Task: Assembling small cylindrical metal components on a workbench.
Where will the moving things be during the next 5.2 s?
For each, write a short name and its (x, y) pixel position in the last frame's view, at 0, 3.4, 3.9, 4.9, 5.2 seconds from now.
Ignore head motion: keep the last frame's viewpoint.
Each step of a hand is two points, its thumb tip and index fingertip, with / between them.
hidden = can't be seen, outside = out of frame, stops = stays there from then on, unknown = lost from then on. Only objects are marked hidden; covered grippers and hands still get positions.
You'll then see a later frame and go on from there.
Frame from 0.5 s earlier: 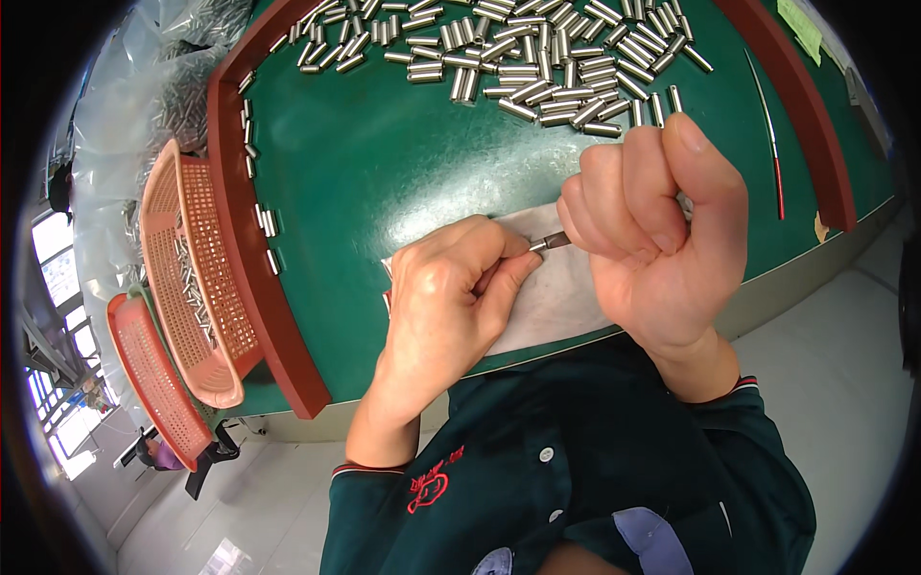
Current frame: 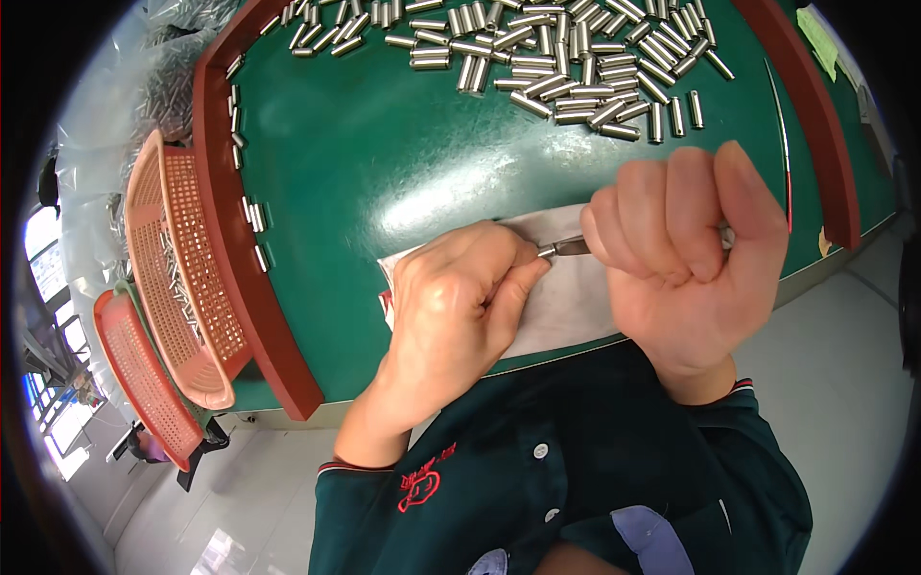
flat metal hand tool: (573, 247) (572, 246) (571, 246) (593, 252) (598, 255)
small steel cylinder: (545, 252) (541, 250) (541, 250) (415, 166) hidden
left hand: (526, 268)/(515, 271) (522, 263)/(515, 265) (525, 262)/(514, 265) (473, 124)/(473, 140) (534, 98)/(522, 82)
right hand: (723, 142)/(704, 260) (703, 115)/(691, 242) (692, 118)/(683, 242) (675, 152)/(666, 263) (668, 156)/(658, 265)

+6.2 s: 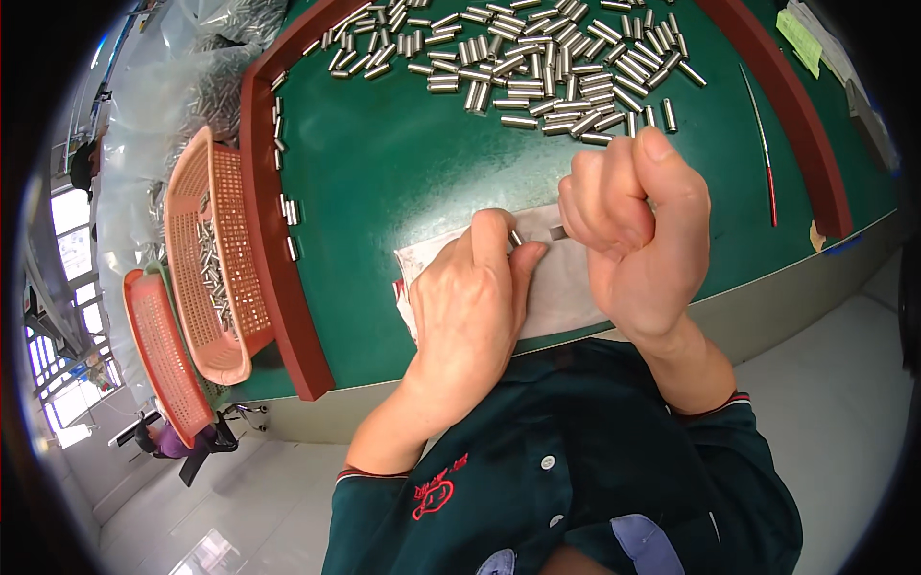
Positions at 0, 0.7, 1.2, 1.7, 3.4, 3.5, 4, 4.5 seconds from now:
small steel cylinder: (515, 239) (534, 250) (535, 250) (537, 252) hidden hidden hidden hidden
small steel cylinder: (442, 88) (442, 88) (442, 88) (442, 88) (442, 88) (442, 88) (475, 156) (534, 249)
left hand: (521, 247)/(508, 231) (521, 263)/(515, 253) (519, 264)/(512, 259) (519, 265)/(512, 260) (273, 192)/(266, 191) (383, 130)/(374, 122) (457, 169)/(445, 159) (513, 258)/(506, 257)

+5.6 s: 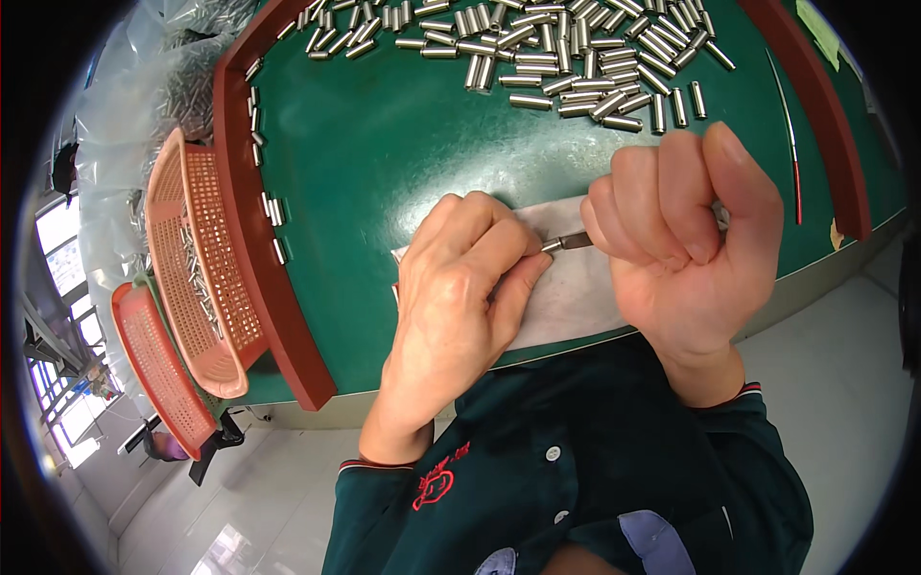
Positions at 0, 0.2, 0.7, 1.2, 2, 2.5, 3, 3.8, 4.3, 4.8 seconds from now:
flat metal hand tool: (576, 241) (574, 239) (536, 231) (611, 254) (629, 255) (593, 246) (582, 242) (568, 235) stops
small steel cylinder: (530, 102) (530, 102) (530, 102) (530, 102) (534, 126) (546, 239) stops
left hand: (528, 260)/(521, 253) (529, 261)/(522, 254) (529, 272)/(524, 268) (519, 258)/(512, 254) (511, 140)/(495, 135) (521, 253)/(509, 255) (522, 254)/(511, 256) stops
right hand: (720, 124)/(706, 242) (715, 126)/(700, 251) (674, 154)/(663, 282) (730, 182)/(695, 284) (715, 169)/(696, 271) (708, 127)/(693, 236) (691, 115)/(686, 231) (709, 115)/(697, 234) (713, 116)/(700, 239) unknown

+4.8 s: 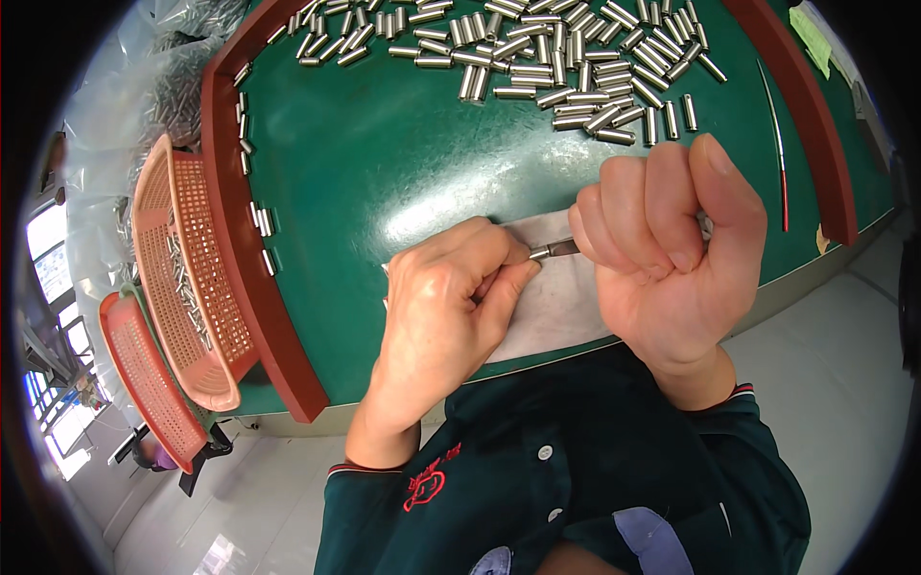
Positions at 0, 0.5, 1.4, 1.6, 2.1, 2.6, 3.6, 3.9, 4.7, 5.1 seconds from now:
flat metal hand tool: (562, 249) (555, 250) (609, 284) (616, 283) (611, 277) (606, 271) (584, 275) (575, 277) (565, 273) (559, 270)
small steel cylinder: (538, 253) (537, 252) (501, 286) (447, 230) hidden hidden hidden hidden hidden hidden
small steel cylinder: (514, 92) (514, 92) (514, 92) (514, 92) (503, 112) (521, 263) (539, 266) stops
left hand: (518, 271)/(504, 269) (518, 269)/(503, 271) (436, 271)/(444, 242) (417, 148)/(452, 157) (498, 124)/(483, 112) (510, 288)/(483, 282) (519, 278)/(512, 278) (520, 280)/(513, 280) (524, 281)/(514, 280) (525, 286)/(515, 287)

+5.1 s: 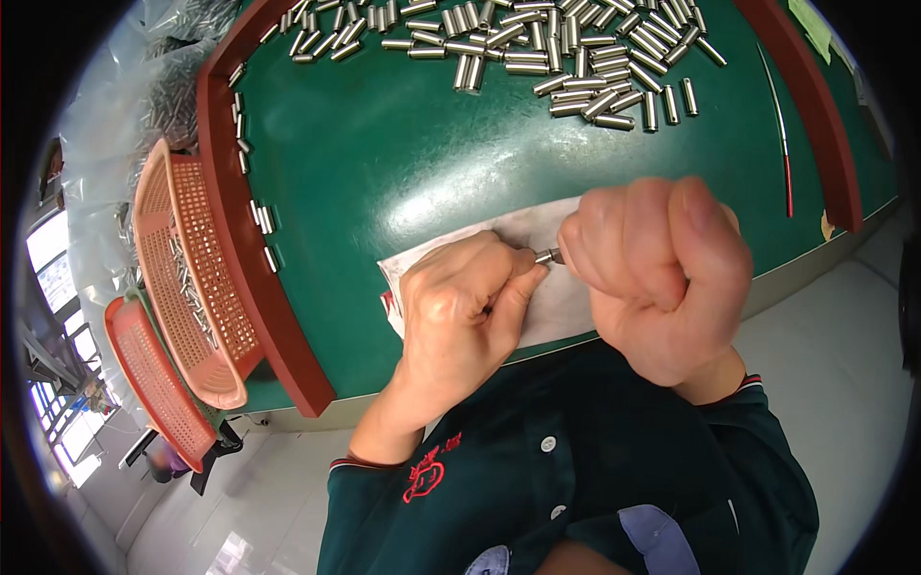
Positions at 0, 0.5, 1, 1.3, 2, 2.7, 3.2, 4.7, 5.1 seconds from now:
flat metal hand tool: (557, 256) (594, 266) (617, 282) (605, 272) (607, 270) (608, 268) (613, 270) (593, 296) (587, 296)
small steel cylinder: (543, 257) (542, 238) hidden hidden hidden hidden hidden hidden hidden
left hand: (527, 273)/(517, 274) (531, 250)/(518, 250) (201, 334)/(196, 333) (166, 309)/(147, 301) (488, 94)/(463, 70) (464, 160)/(476, 139) (509, 235)/(529, 224) unknown
right hand: (678, 164)/(668, 286) (690, 138)/(681, 242) (686, 221)/(666, 299) (680, 223)/(661, 288) unknown

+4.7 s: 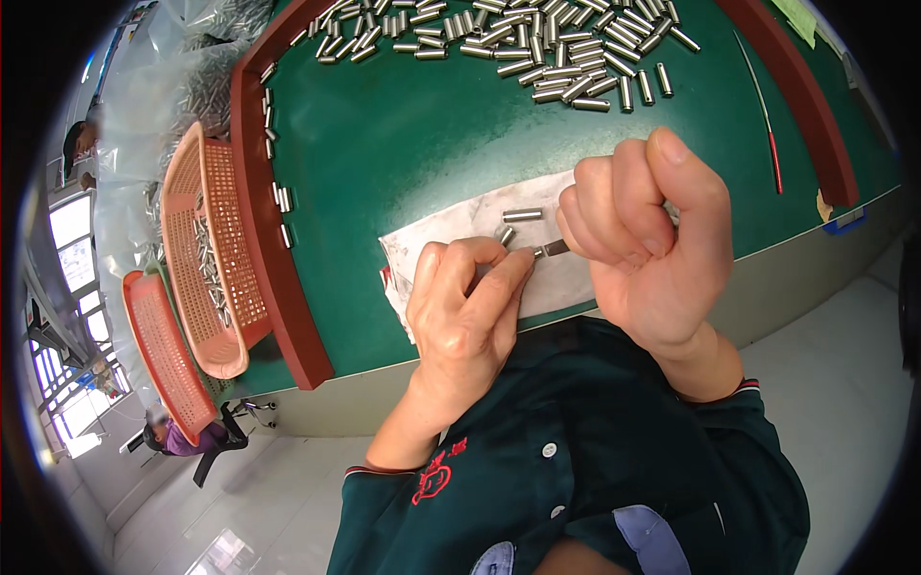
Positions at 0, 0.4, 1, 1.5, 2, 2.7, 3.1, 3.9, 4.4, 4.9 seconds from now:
flat metal hand tool: (557, 247) (550, 247) (540, 245) (526, 241) (551, 246) (587, 255) (586, 257) (563, 252) (548, 249) (533, 245)
small steel cylinder: hidden (535, 252) (538, 254) (542, 258) (499, 260) (413, 267) hidden hidden hidden hidden
small steel cylinder: (505, 237) (505, 237) (505, 237) (505, 237) (505, 237) (505, 237) (502, 240) (531, 251) stops
right hand: (655, 138)/(654, 239) (648, 127)/(651, 239) (642, 122)/(646, 236) (627, 129)/(634, 257) (565, 163)/(592, 269) (674, 179)/(669, 266) (685, 163)/(676, 265) unknown

